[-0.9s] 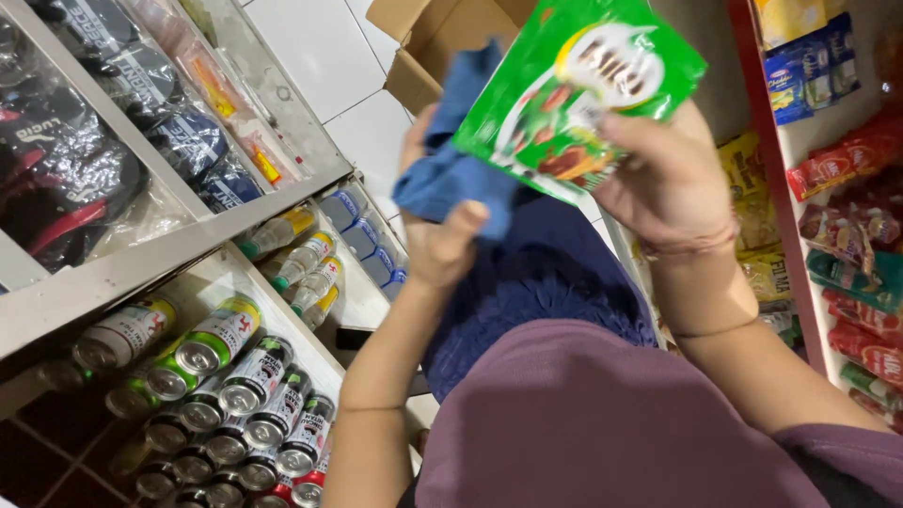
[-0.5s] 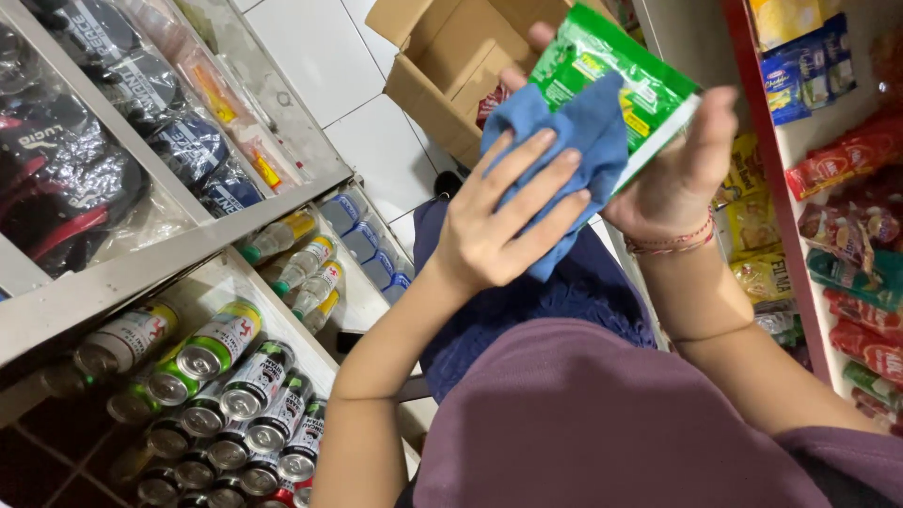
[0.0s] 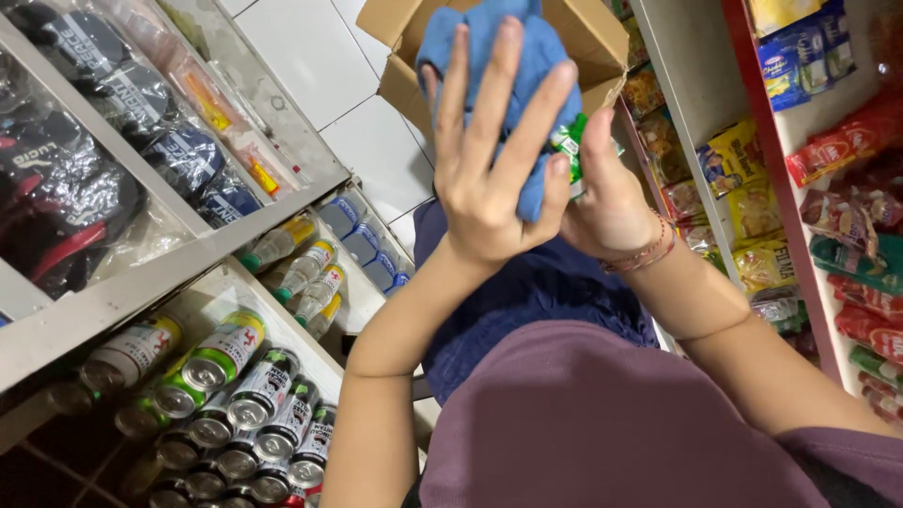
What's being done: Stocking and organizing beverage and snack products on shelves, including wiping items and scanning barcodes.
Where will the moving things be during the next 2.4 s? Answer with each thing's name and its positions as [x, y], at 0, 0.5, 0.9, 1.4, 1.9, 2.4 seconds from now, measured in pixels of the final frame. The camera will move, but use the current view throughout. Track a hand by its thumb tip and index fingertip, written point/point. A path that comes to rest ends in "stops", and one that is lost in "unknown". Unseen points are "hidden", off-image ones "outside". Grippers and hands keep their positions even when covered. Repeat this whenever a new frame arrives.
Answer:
green Milo sachet: [569, 144] [661, 88] [735, 137] [698, 156] hidden hidden
blue cloth: [501, 92] hidden outside outside stops
red checkered cloth: [557, 72] [557, 72] [557, 72] [595, 39] outside outside
left hand: [565, 142]/[549, 66] [562, 185]/[573, 151] [517, 88]/[510, 68] [543, 93]/[543, 67] [740, 138]/[816, 60] [741, 242]/[777, 175]
right hand: [603, 108]/[517, 82] [757, 55]/[646, 28] [769, 125]/[745, 102] [728, 146]/[698, 136] [738, 140]/[695, 94] [787, 144]/[723, 108]

